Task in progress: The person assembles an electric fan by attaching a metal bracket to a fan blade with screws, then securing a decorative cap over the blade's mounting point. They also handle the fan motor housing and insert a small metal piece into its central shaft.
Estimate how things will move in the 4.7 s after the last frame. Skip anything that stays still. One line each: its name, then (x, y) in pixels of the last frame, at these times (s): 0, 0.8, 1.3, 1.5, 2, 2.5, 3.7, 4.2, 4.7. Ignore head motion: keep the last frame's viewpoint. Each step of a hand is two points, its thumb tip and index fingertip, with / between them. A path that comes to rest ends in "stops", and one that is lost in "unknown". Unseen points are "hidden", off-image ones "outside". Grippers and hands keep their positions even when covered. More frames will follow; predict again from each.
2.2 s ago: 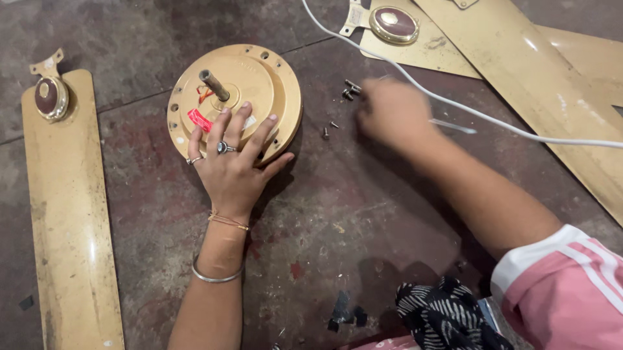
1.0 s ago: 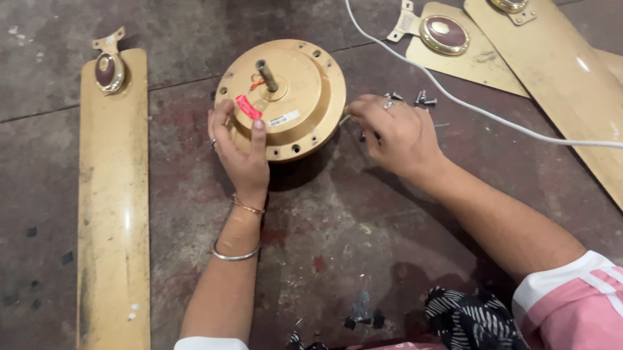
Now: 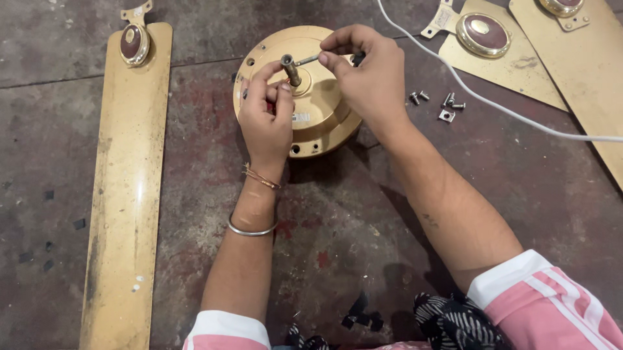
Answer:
long metal bolt: (309, 59) (284, 70) (291, 68) stops
square metal nut: (446, 116) (446, 116) (446, 116) (446, 116) (446, 116) (448, 119) (363, 118) (300, 74) (261, 59)
black-handled screwdriver: (358, 58) (334, 74) (385, 66) (426, 83) (556, 136) (553, 144) (405, 91) (399, 121) hidden
left hand: (286, 84)/(281, 67) (284, 77)/(279, 58) (278, 79)/(265, 61) (280, 82)/(260, 61) (289, 97)/(270, 70) (278, 96)/(267, 74) (365, 121)/(364, 98) (285, 77)/(288, 68) (261, 71)/(257, 66)
right hand: (324, 53)/(329, 44) (315, 69)/(305, 49) (364, 81)/(363, 68) (415, 99)/(411, 95) (455, 91)/(460, 80) (442, 120)/(455, 115) (376, 108)/(371, 103) (400, 103)/(400, 89) (345, 69)/(350, 55)

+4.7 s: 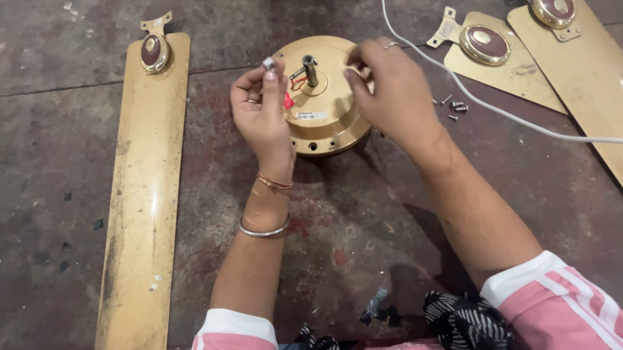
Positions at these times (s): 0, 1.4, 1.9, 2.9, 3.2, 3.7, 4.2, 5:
long metal bolt: (299, 73) (299, 73) (299, 73) (299, 73) (299, 73) (310, 65) (305, 64) (305, 64)
square metal nut: (269, 63) (307, 86) (307, 95) hidden hidden hidden hidden (291, 74)
left hand: (267, 75)/(262, 71) (304, 97)/(295, 88) (306, 100)/(311, 81) (300, 94)/(308, 72) (310, 98)/(320, 70) (317, 103)/(322, 76) (305, 96)/(306, 81) (291, 85)/(276, 62)
right hand: (348, 74)/(353, 60) (322, 96)/(328, 86) (334, 81)/(322, 77) (320, 81)/(343, 73) (329, 78)/(335, 57) (328, 86)/(308, 44) (320, 94)/(314, 56) (307, 95)/(318, 56)

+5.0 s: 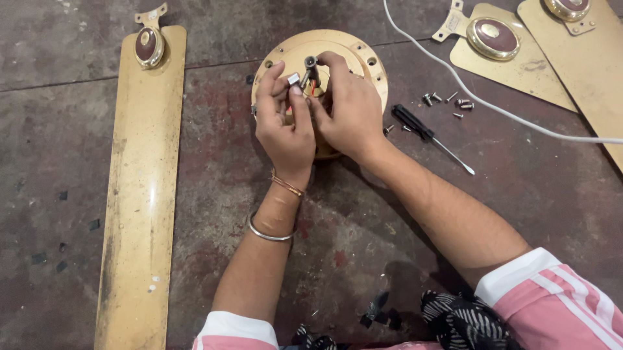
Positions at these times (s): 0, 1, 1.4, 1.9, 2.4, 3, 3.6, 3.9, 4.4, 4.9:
square metal nut: (293, 79) (301, 85) (302, 86) (303, 90) (300, 90) (298, 90) (306, 84) (306, 81) stops
left hand: (294, 87)/(278, 64) (308, 93)/(287, 71) (312, 93)/(292, 77) (311, 95)/(293, 84) (309, 95)/(292, 83) (309, 94)/(292, 78) (307, 94)/(300, 82) (307, 92)/(300, 73) (302, 89)/(300, 69) (298, 83)/(300, 69)
right hand: (310, 97)/(321, 57) (308, 95)/(325, 58) (313, 95)/(323, 58) (310, 94)/(322, 58) (310, 95)/(323, 60) (310, 96)/(323, 60) (308, 95)/(321, 65) (309, 93)/(321, 65) (311, 107)/(325, 70) (320, 74)/(317, 71)

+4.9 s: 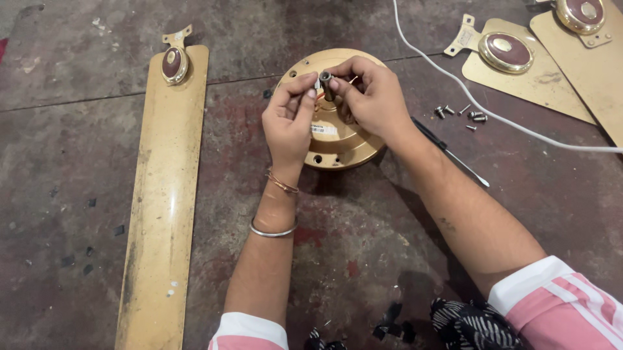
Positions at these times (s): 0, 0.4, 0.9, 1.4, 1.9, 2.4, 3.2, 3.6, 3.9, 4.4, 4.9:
long metal bolt: (317, 83) (308, 81) (306, 82) (305, 83) (308, 82) (313, 81) (307, 86) (320, 80) (324, 79) (309, 88) (311, 87)
left hand: (309, 90)/(311, 76) (312, 85)/(289, 56) (315, 91)/(302, 61) (314, 84)/(301, 60) (317, 91)/(301, 58) (317, 94)/(299, 57) (326, 94)/(305, 60) (320, 89)/(313, 70) (319, 90)/(309, 73) (319, 94)/(310, 72) (306, 90)/(303, 72)

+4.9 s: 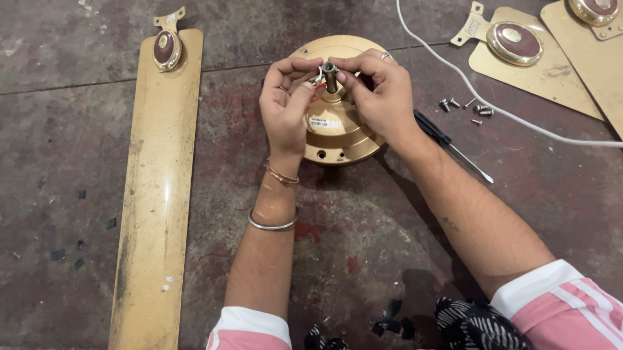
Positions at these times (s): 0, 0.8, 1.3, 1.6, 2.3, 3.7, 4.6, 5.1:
square metal nut: (319, 75) (317, 75) (319, 74) (322, 76) (315, 75) (323, 75) (316, 72) (306, 71)
left hand: (309, 81)/(305, 62) (314, 81)/(302, 63) (312, 78)/(308, 66) (312, 78)/(311, 73) (302, 70)/(308, 68) (327, 88)/(322, 60) (317, 81)/(310, 57) (312, 78)/(310, 59)
right hand: (338, 76)/(333, 60) (340, 76)/(333, 59) (339, 75)/(335, 63) (340, 71)/(337, 65) (336, 82)/(335, 60) (336, 82)/(339, 72) stops

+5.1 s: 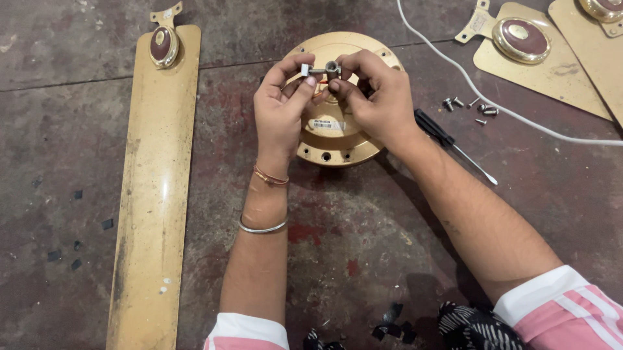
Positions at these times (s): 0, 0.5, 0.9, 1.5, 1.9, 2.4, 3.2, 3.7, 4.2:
square metal nut: (305, 70) (310, 68) (323, 70) stops
left hand: (311, 78)/(309, 58) (317, 79)/(313, 56) (324, 79)/(324, 58) (316, 82)/(316, 62) (325, 83)/(311, 42) (335, 86)/(305, 37) (324, 88)/(305, 43) (324, 88)/(303, 35) (322, 88)/(309, 39)

